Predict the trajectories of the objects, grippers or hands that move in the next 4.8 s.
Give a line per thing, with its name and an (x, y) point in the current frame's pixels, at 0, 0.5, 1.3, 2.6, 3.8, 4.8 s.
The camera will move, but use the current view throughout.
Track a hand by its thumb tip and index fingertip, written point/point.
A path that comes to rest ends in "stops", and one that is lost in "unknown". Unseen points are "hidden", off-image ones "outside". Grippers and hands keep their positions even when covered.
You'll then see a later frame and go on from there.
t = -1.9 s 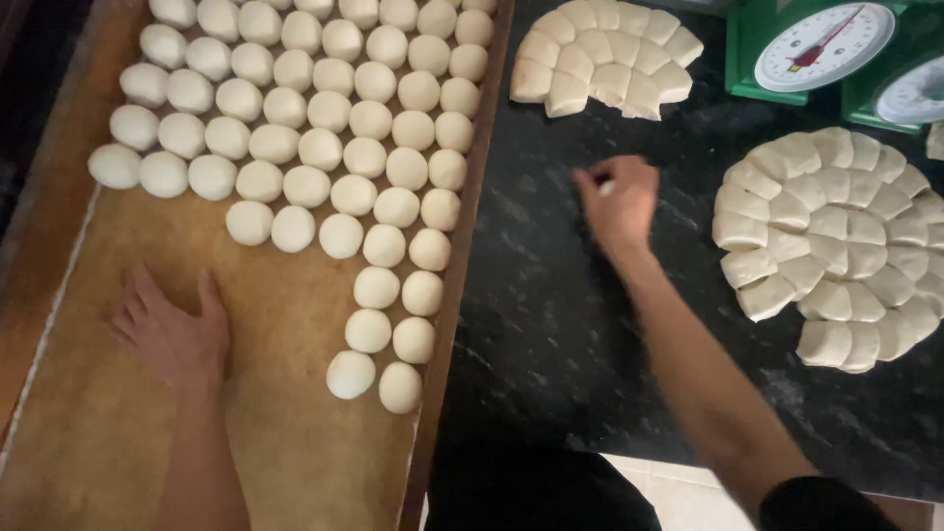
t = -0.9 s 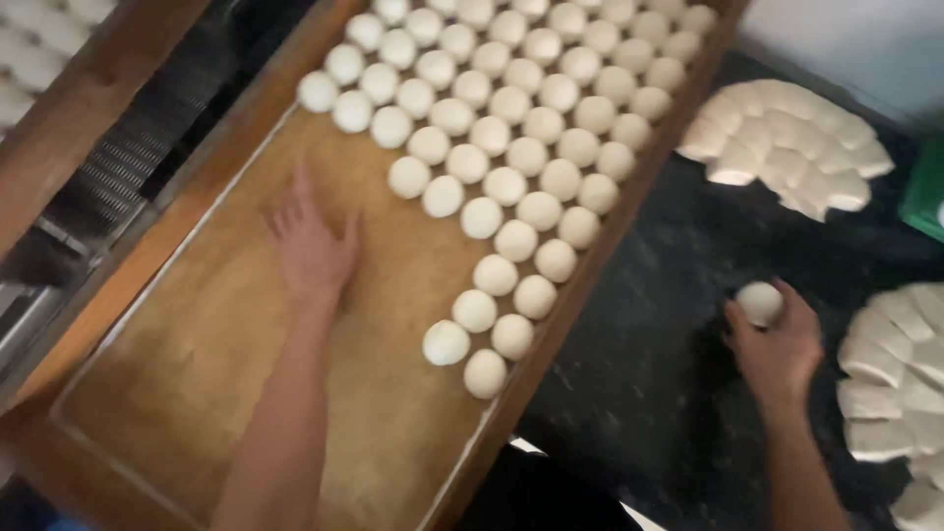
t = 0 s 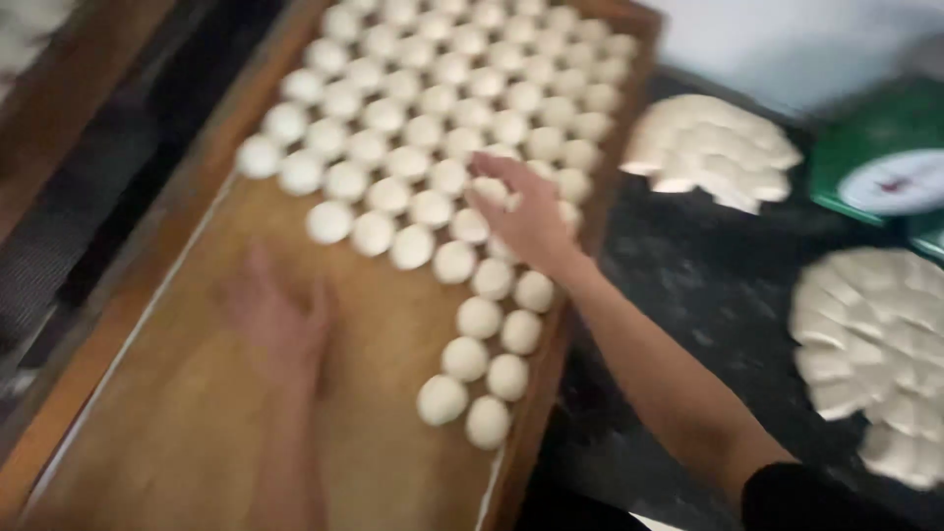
dough ball: (771, 186) (760, 172) (723, 307) (709, 276) (630, 291) (427, 306)
right hand: (474, 191)/(478, 154) (742, 157)/(762, 171) (705, 288)/(726, 282) (687, 257)/(703, 263) (617, 312)/(627, 268) (716, 162)/(722, 178)

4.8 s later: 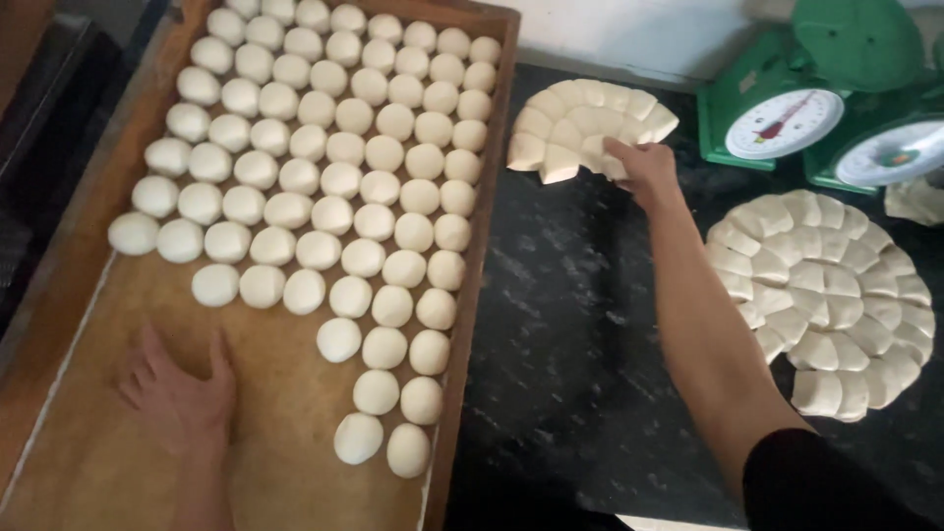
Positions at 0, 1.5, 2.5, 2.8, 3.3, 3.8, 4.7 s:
dough ball: (625, 171) (653, 392) (652, 356) (650, 387) (656, 325) (647, 327) (169, 279)
dough ball: (614, 165) (547, 358) (542, 349) (542, 349) (542, 349) (542, 349) (544, 360)
left hand: (218, 334)/(143, 325) (594, 432)/(587, 339) (269, 441)/(238, 420) (273, 434)/(245, 413) (220, 431)/(184, 416) (184, 418)/(134, 404) (207, 406)/(123, 390)
right hand: (604, 140)/(615, 153) (634, 396)/(637, 379) (624, 336)/(649, 341) (630, 381)/(644, 377) (627, 314)/(649, 314) (619, 313)/(636, 321) (170, 305)/(160, 248)

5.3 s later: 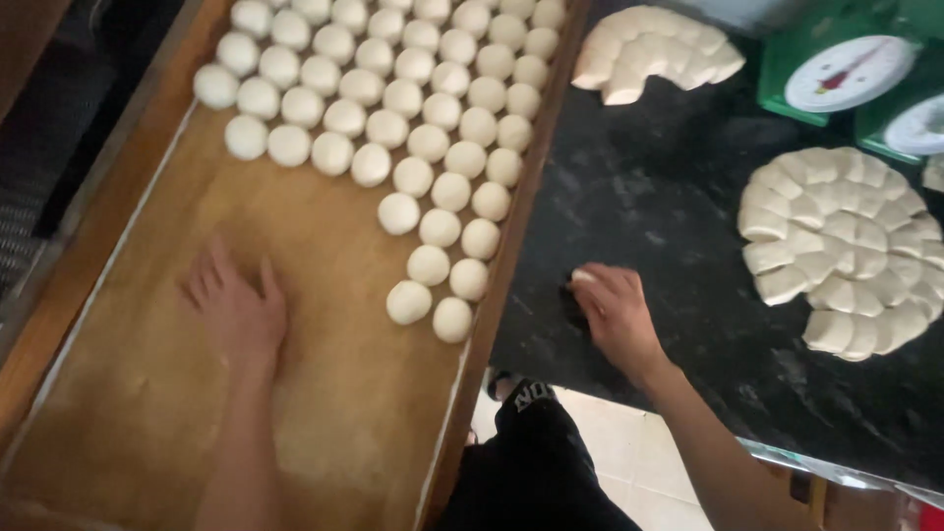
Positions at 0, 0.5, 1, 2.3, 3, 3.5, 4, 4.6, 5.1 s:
dough ball: (584, 277) (586, 301) (624, 298) (626, 243) (352, 209) stops
dough ball: (724, 63) (724, 63) (724, 63) (724, 63) (724, 63) (721, 63) (677, 267) (667, 238) (637, 214)
left hand: (264, 262)/(213, 236) (264, 261)/(215, 235) (266, 263)/(222, 239) (262, 260)/(207, 232) (265, 264)/(229, 249) stops
right hand: (578, 295)/(572, 282) (564, 300)/(577, 298) (607, 293)/(617, 286) (607, 259)/(635, 224) (469, 156)/(474, 121) (705, 52)/(731, 62) (672, 264)/(656, 271) (646, 217)/(662, 220) (609, 195)/(629, 199)

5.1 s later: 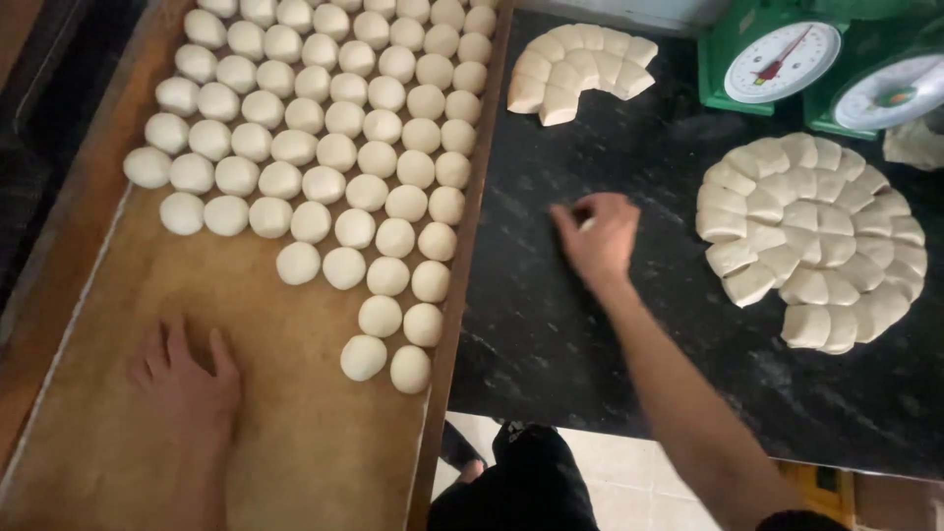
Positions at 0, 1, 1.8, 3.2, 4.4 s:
dough ball: (588, 223) (594, 250) (252, 258) stops
dough ball: hidden hidden hidden (558, 298) (570, 218)
right hand: (556, 209)/(577, 210) (568, 263)/(590, 227) (266, 253)/(237, 196) (529, 288)/(548, 290) (542, 206)/(560, 205)

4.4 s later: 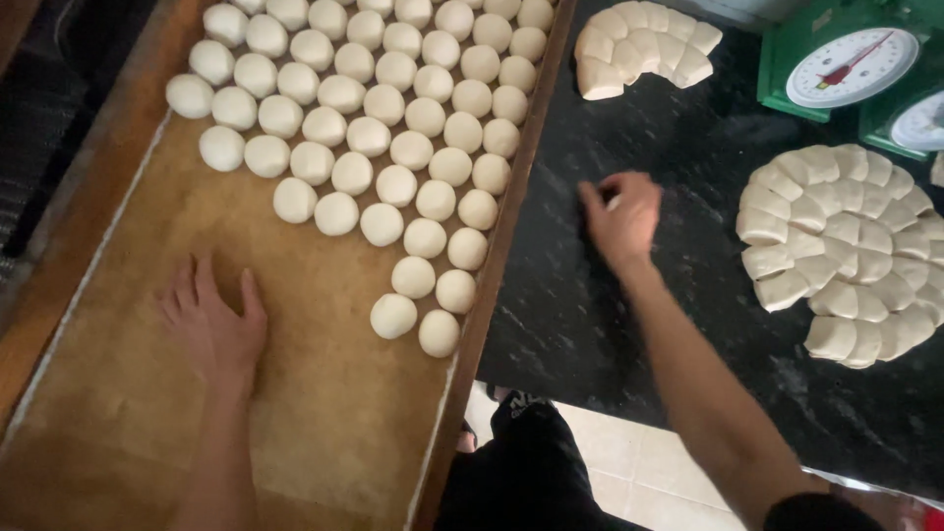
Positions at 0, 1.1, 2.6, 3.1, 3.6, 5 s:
dough ball: (612, 202) (187, 137) (170, 139) stops
dough ball: hidden hidden (579, 247) (574, 275) (598, 293) (571, 245)
left hand: (245, 275)/(205, 253) (238, 271)/(186, 246) (240, 277)/(200, 250) stops
right hand: (586, 186)/(604, 188) (191, 156)/(169, 108) (551, 240)/(570, 240) (547, 265)/(566, 270) (579, 289)/(588, 283) (546, 266)/(568, 224)

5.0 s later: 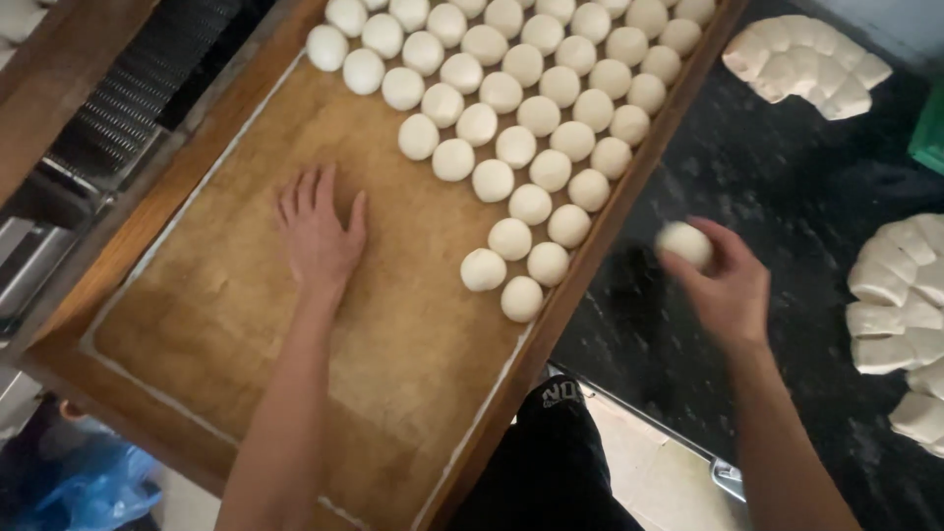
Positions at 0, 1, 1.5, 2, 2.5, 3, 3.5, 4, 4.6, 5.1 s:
dough ball: (684, 246) (471, 221) stops
dough ball: hidden (825, 107) (859, 220) (706, 306) (675, 334) (718, 331) (764, 277) (770, 249) (459, 210) (425, 203)
left hand: (364, 196)/(333, 165) (365, 200)/(341, 173) (355, 195)/(333, 173) (355, 201)/(332, 171) (359, 199)/(338, 178) (362, 204)/(340, 184) (360, 206)/(337, 181) (358, 199)/(322, 172) (360, 202)/(316, 158) (357, 206)/(316, 159)
right hand: (657, 260)/(691, 224) (831, 81)/(825, 118) (857, 222)/(906, 236) (699, 290)/(697, 306) (651, 321)/(665, 327) (701, 321)/(716, 316) (753, 257)/(763, 262) (749, 226)/(767, 235) (464, 230)/(446, 178) (741, 88)/(735, 88)

